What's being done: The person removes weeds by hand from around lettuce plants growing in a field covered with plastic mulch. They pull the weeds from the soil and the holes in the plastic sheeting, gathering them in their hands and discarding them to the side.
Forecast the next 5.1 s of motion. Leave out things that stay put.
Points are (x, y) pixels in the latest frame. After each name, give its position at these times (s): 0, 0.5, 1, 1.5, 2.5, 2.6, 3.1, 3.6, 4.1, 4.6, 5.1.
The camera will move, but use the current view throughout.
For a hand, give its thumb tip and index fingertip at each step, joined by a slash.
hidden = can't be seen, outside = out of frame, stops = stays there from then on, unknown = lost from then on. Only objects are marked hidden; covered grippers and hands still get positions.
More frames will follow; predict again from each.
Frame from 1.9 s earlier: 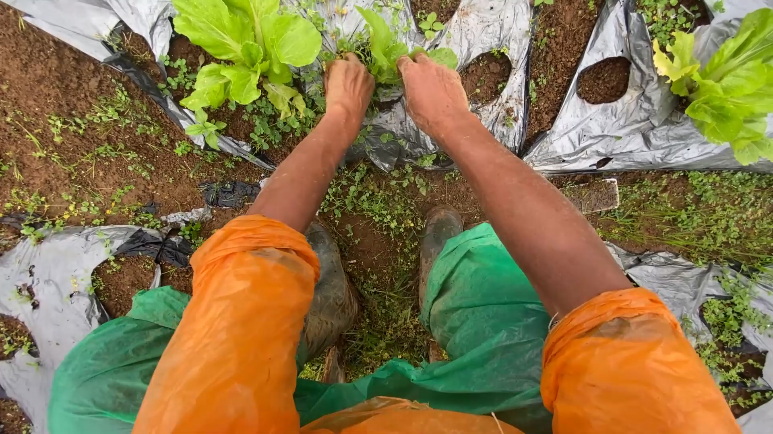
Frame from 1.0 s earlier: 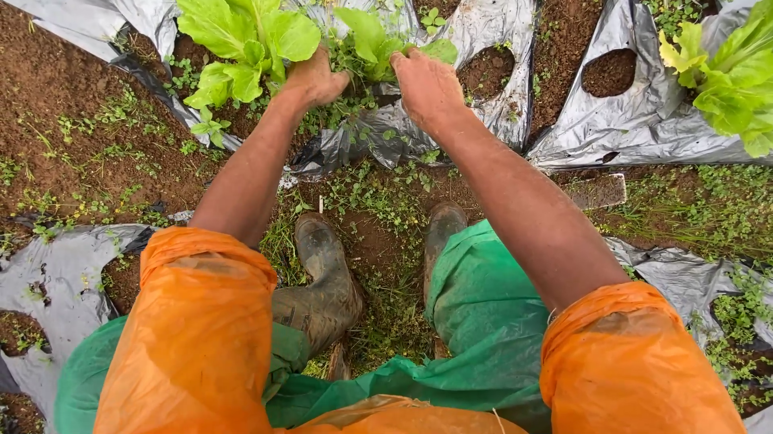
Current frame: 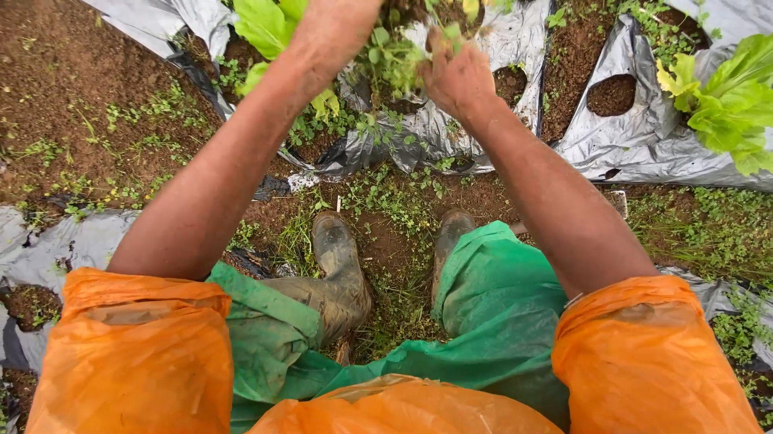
large leafy clump of weeds: (394, 54) (330, 108) (298, 180) (300, 150) (292, 150) (279, 150) (255, 147) (275, 159) (271, 154) (279, 162) (300, 131)
left hand: (385, 1)/(387, 24) (242, 10)/outside (291, 176)/(295, 184) (276, 180)/(279, 141) (280, 162)/(266, 160) (269, 150)/(260, 169) (188, 143)/(186, 122) (285, 157)/(259, 142) (275, 143)/(276, 174) (256, 142)/(284, 155) (278, 124)/(283, 118)
right hand: (418, 64)/(434, 39) (395, 108)/(366, 61) (327, 228)/(363, 146) (326, 177)/(329, 165) (319, 183)/(295, 162) (287, 189)/(290, 160) (305, 202)/(325, 175) (273, 235)/(300, 130) (289, 196)/(291, 161) (283, 162)/(292, 180) (284, 119)/(302, 105)

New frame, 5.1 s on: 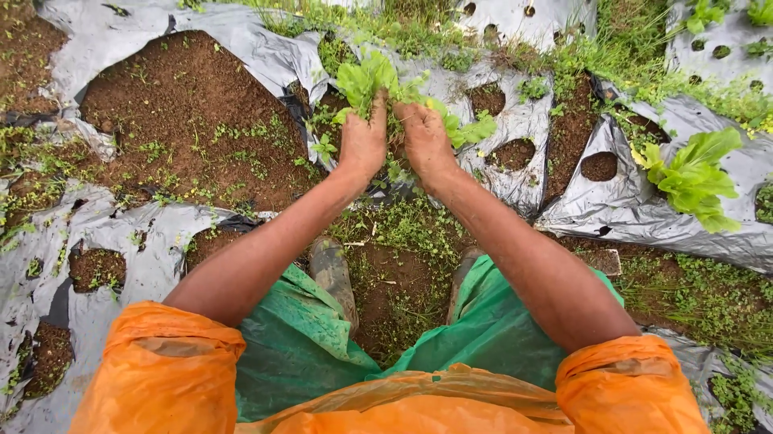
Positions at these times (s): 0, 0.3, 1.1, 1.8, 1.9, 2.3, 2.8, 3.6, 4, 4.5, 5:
large leafy clump of weeds: (394, 121) (387, 112) (391, 128) (411, 122) (424, 129) (384, 132) (392, 116) (467, 117) (404, 202) hidden hidden
left hand: (388, 108)/(379, 118) (380, 116)/(379, 129) (381, 104)/(370, 124) (408, 143)/(394, 140) (420, 158)/(399, 151) (379, 172)/(378, 141) (376, 155)/(383, 121) (417, 168)/(431, 160) (381, 222)/(383, 212) (380, 189)/(371, 175) (393, 157)/(370, 148)
right hand: (394, 103)/(395, 109) (394, 120)/(394, 143) (400, 99)/(413, 97) (441, 90)/(431, 96) (464, 87)/(461, 85) (378, 137)/(400, 106) (388, 120)/(413, 95) (469, 89)/(476, 80) (406, 192)/(421, 181) (427, 154)/(425, 149) (422, 150)/(417, 150)

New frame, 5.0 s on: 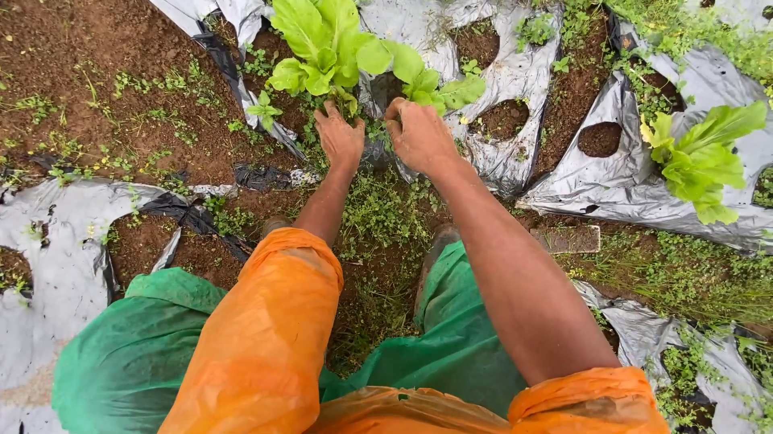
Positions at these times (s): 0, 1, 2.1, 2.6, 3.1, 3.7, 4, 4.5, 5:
small bunch of thin weeds: (335, 115) (326, 130) (397, 117) (388, 89) (377, 84) (334, 94) (327, 111) (308, 107) (260, 110)
left hand: (357, 120)/(327, 108) (349, 148)/(315, 140) (392, 133)/(383, 104) (384, 116)/(384, 111) (395, 95)/(362, 94) (350, 104)/(328, 90) (334, 121)/(314, 109) (317, 122)/(296, 104) (267, 124)/(251, 104)
right hand: (389, 128)/(384, 126) (415, 114)/(401, 113) (439, 103)/(428, 102) (436, 104)/(427, 102) (424, 105)/(414, 104) (385, 115)/(380, 116) (368, 118)/(364, 118) (364, 126)/(361, 128) (336, 126)/(333, 127)

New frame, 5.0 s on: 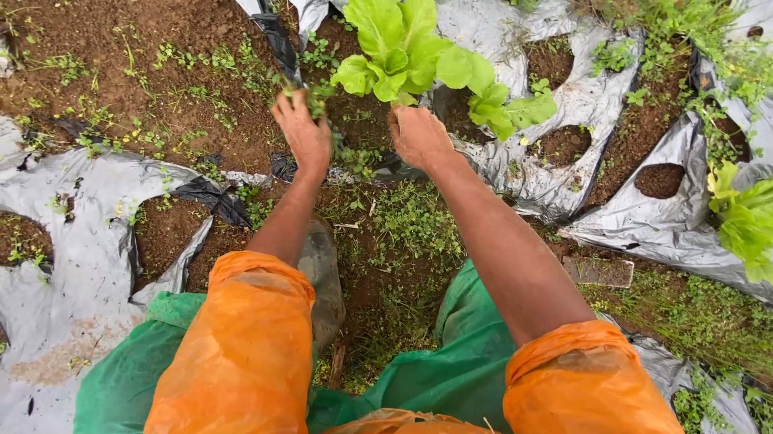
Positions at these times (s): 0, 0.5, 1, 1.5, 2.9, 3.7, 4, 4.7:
small bunch of thin weeds: (314, 99) (331, 103) (317, 53) (314, 66) (249, 100) (240, 60) (248, 123) (277, 130)
left hand: (319, 115)/(306, 92) (345, 123)/(338, 100) (307, 67)/(315, 47) (304, 108)/(331, 82) (271, 103)/(238, 103) (256, 84)/(216, 53) (265, 137)/(242, 122) (285, 132)/(265, 127)
right hand: (396, 129)/(392, 130) (381, 131)/(381, 131) (390, 119)/(384, 120) (370, 118)/(366, 114) (325, 95)/(329, 90) (317, 45)/(342, 39) (360, 108)/(351, 89) (313, 119)/(307, 105)

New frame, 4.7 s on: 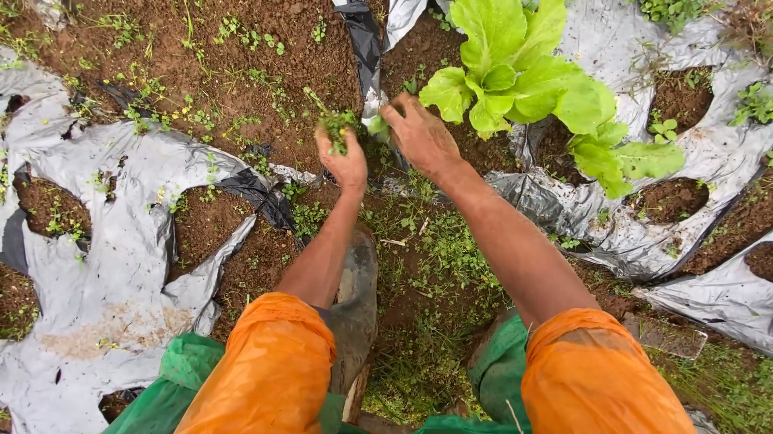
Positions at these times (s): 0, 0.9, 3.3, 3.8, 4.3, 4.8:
small bunch of thin weeds: (337, 127) (317, 63) (412, 78) (470, 146) (611, 206) (683, 311)
left hand: (346, 130)/(324, 120) (329, 82)/(298, 51) (388, 96)/(409, 76) (443, 158)/(451, 139) (655, 190)/(560, 132) (709, 342)/(627, 248)
right hand: (384, 127)/(380, 109) (412, 114)/(406, 110) (444, 132)/(436, 121) (511, 177)/(500, 153) (602, 293)/(650, 198) (639, 366)/(709, 268)

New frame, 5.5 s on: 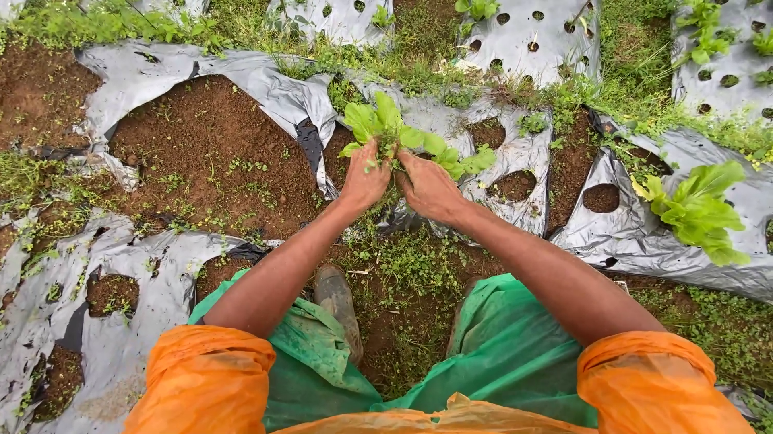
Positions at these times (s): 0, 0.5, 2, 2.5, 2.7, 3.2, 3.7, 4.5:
small bunch of thin weeds: (386, 157) (403, 163) (359, 166) (320, 166) (320, 174) (321, 173) (326, 170) (327, 171)
left hand: (385, 160)/(379, 143) (395, 159)/(396, 173) (361, 162)/(350, 169) (316, 163)/(298, 155) (306, 173)/(302, 153) (308, 162)/(316, 165) (313, 159)/(322, 179) (316, 181)/(317, 161)
right hand: (398, 177)/(397, 163) (408, 182)/(413, 183) (377, 188)/(372, 154) (343, 193)/(333, 162) (340, 195)/(326, 172) (338, 188)/(320, 173) (337, 191)/(329, 177) (341, 197)/(332, 162)

